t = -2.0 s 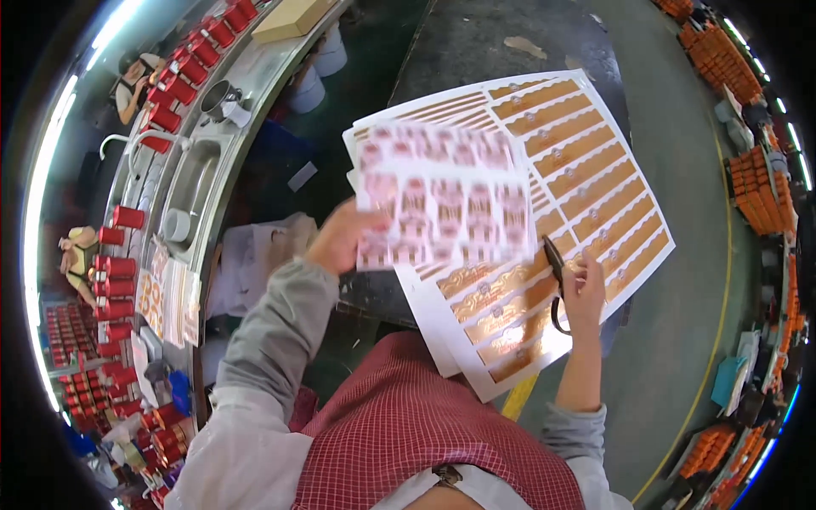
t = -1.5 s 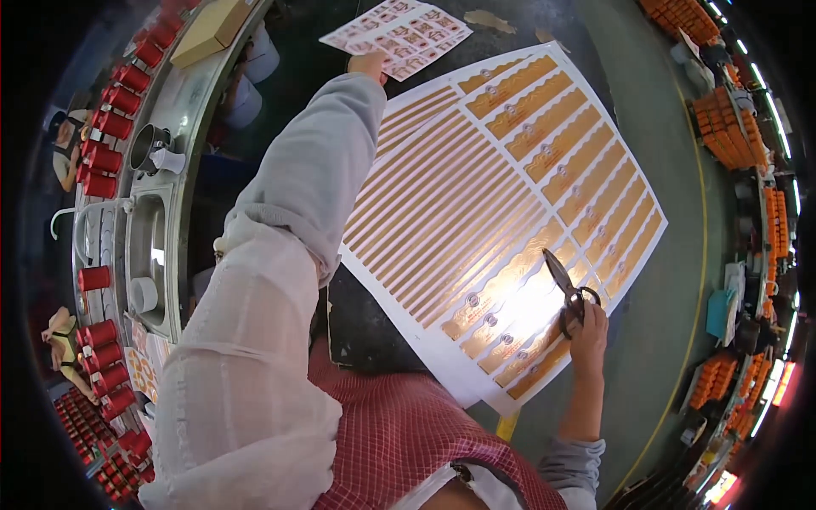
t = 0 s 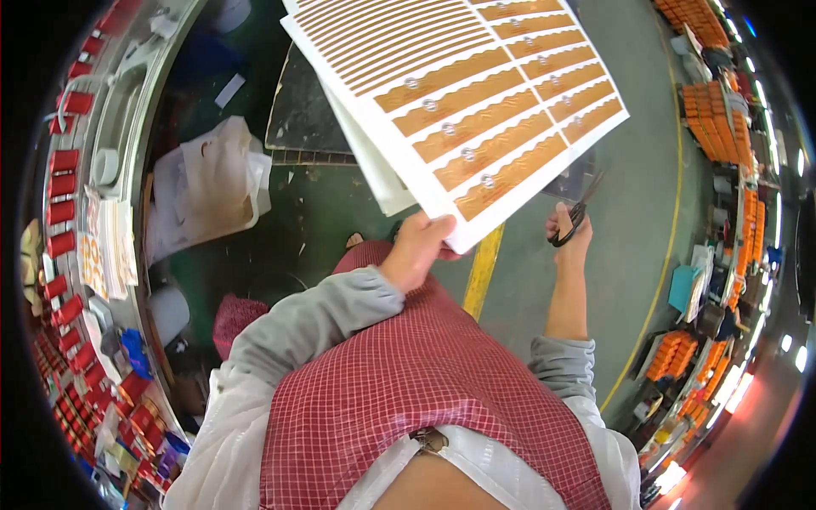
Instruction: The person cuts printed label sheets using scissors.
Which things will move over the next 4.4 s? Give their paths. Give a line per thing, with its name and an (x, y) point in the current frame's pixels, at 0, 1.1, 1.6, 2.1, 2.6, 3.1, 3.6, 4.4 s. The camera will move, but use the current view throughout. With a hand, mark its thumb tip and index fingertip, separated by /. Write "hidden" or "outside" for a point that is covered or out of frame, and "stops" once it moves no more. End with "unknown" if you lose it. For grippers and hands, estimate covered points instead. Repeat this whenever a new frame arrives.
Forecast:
black scissors: (578, 212) (563, 99) (485, 172) (473, 123) (475, 120) (458, 126) (597, 104) (572, 32)
large gold label sheet: (465, 89) (461, 65) (469, 38) (467, 49) (470, 37) (463, 48) (440, 68) (416, 95)
left hand: (449, 218)/(458, 217) (397, 190)/(381, 150) (359, 124)/(384, 107) (335, 148)/(338, 146) (338, 129)/(347, 121) (281, 83)/(333, 96) (317, 90)/(322, 87) (248, 206)/(244, 184)
right hand: (562, 203)/(568, 209) (553, 110)/(565, 109) (484, 180)/(490, 155) (464, 138)/(473, 119) (458, 136)/(468, 123) (452, 142)/(460, 123) (587, 112)/(597, 112) (560, 50)/(567, 50)

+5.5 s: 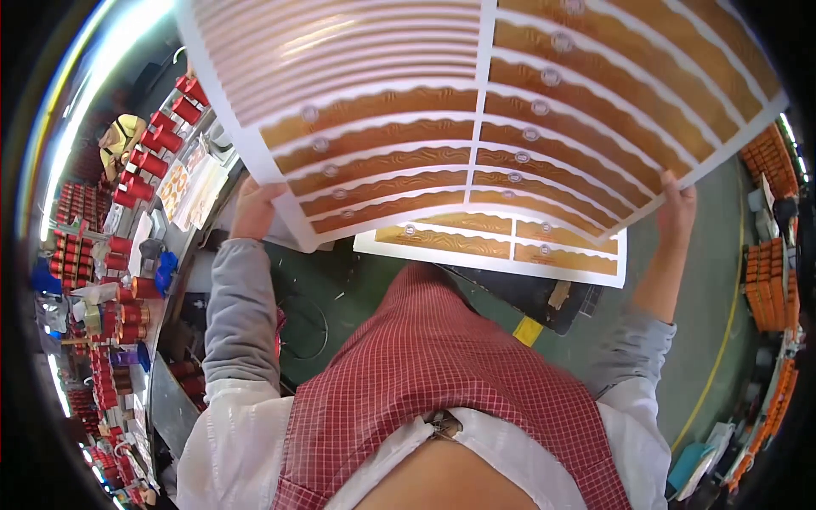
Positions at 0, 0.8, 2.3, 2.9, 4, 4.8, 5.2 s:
black scissors: hidden hidden (666, 236) (478, 413) (479, 375) stops
large gold label sheet: (472, 108) (475, 214) (473, 239) (463, 258) (453, 270) stops
left hand: (279, 185)/(282, 168) (350, 209)/(359, 202) (342, 227)/(353, 223) (337, 233)/(344, 233) (332, 237)/(339, 235) stops
right hand: (664, 176)/(663, 173) (611, 224)/(611, 215) (660, 244)/(667, 236) (463, 424)/(468, 423) (491, 379)/(466, 385) (481, 380)/(463, 398) (483, 372)/(463, 394)

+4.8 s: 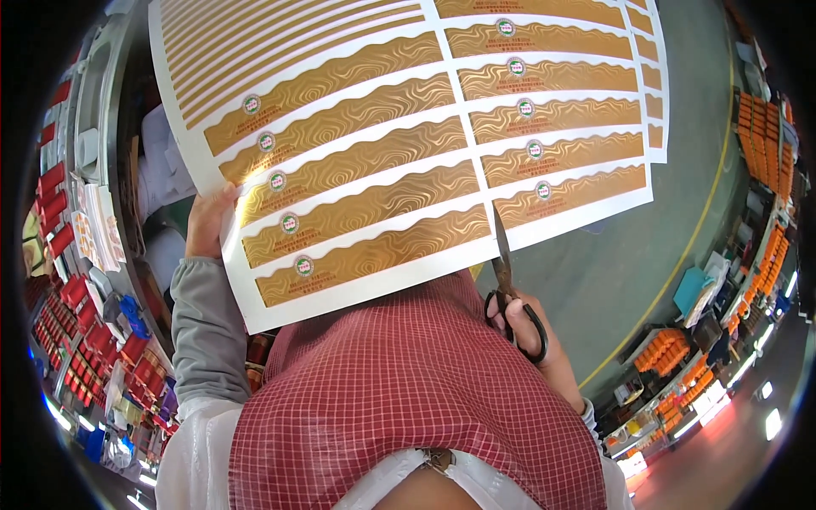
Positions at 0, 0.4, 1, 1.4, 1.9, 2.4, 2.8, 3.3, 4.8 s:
black scissors: (506, 283) (508, 276) (509, 265) (512, 258) (519, 268) (518, 244) (516, 239) (524, 215) (522, 168)
large gold label sheet: (414, 140) (417, 137) (414, 141) (419, 136) (420, 133) (418, 130) (411, 125) (402, 106) (380, 97)
left hand: (226, 184)/(236, 172) (227, 187)/(237, 174) (230, 194)/(239, 170) (231, 196)/(239, 171) (226, 197)/(235, 172) (228, 197)/(239, 169) (229, 197)/(240, 169) (233, 196)/(243, 171) (233, 204)/(246, 176)
right hand: (516, 303)/(493, 313) (518, 292)/(493, 309) (521, 279)/(491, 300) (536, 267)/(491, 280) (548, 285)/(502, 299) (546, 245)/(490, 259) (525, 243)/(506, 274) (536, 224)/(513, 261) (542, 173)/(487, 179)

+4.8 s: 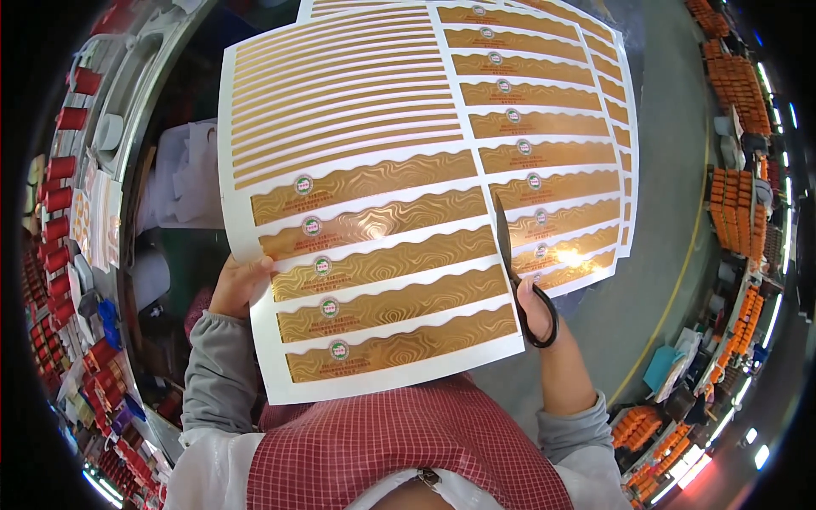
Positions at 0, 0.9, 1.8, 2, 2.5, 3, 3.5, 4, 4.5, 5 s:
black scissors: (513, 270) (513, 252) (509, 232) (512, 223) (512, 211) (506, 207) (504, 194) (506, 181) (505, 168) (503, 159)
large gold label sheet: (408, 198) (400, 194) (387, 191) (385, 190) (370, 172) (367, 187) (372, 199) stops
right hand: (529, 276)/(483, 276) (529, 255)/(477, 253) (522, 236)/(470, 229) (530, 219)/(477, 222) (525, 203)/(473, 204) (518, 200)/(466, 209) (522, 185)/(464, 199) (521, 170)/(472, 186) (522, 154)/(467, 168) (518, 142)/(469, 162)

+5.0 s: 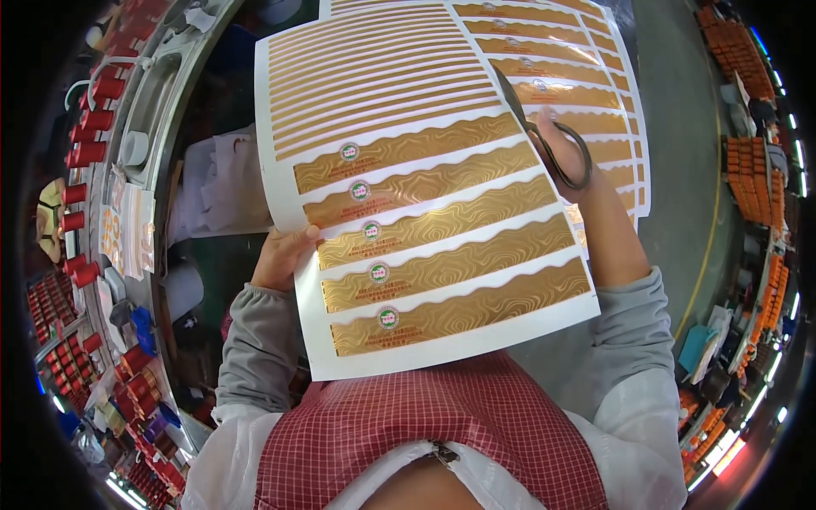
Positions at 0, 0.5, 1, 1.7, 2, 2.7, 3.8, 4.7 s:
black scissors: (529, 127) (528, 119) (527, 115) (518, 92) (519, 94) (511, 75) (500, 55) (496, 34)
large gold label sheet: (418, 172) (417, 171) (417, 170) (416, 167) (419, 170) (419, 166) (413, 164) (406, 157)
right hand: (540, 112)/(500, 134) (537, 100)/(490, 121) (535, 97)/(492, 117) (523, 71)/(478, 92) (521, 84)/(484, 95) (518, 58)/(472, 74) (497, 44)/(463, 60) (499, 12)/(453, 29)

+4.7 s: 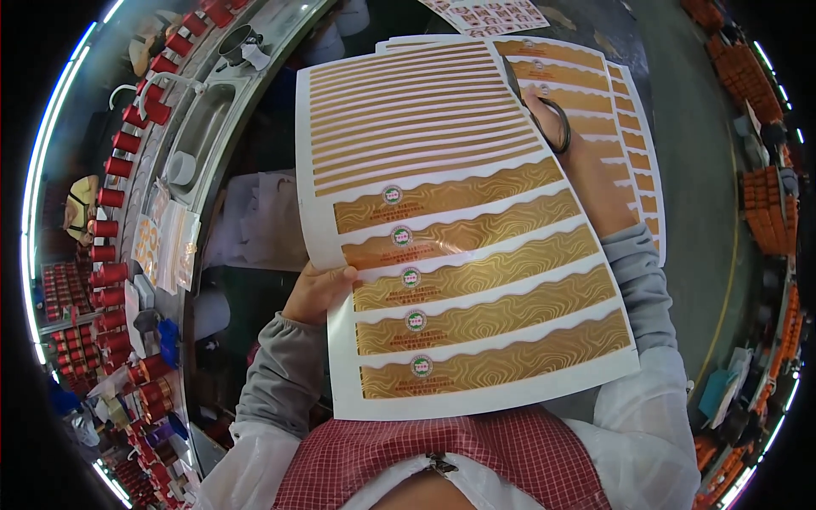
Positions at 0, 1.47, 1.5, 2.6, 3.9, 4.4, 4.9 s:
black scissors: (525, 105) (514, 78) (514, 77) (507, 66) (502, 45) (483, 39) (479, 57)
large gold label sheet: (449, 219) (445, 207) (445, 207) (444, 205) hidden (441, 205) (432, 210)
right hand: (528, 84)/(489, 99) (522, 62)/(485, 85) (522, 62)/(485, 84) (509, 55)/(469, 66) (503, 39)/(472, 51) (486, 30)/(451, 47) (467, 42)/(443, 62)

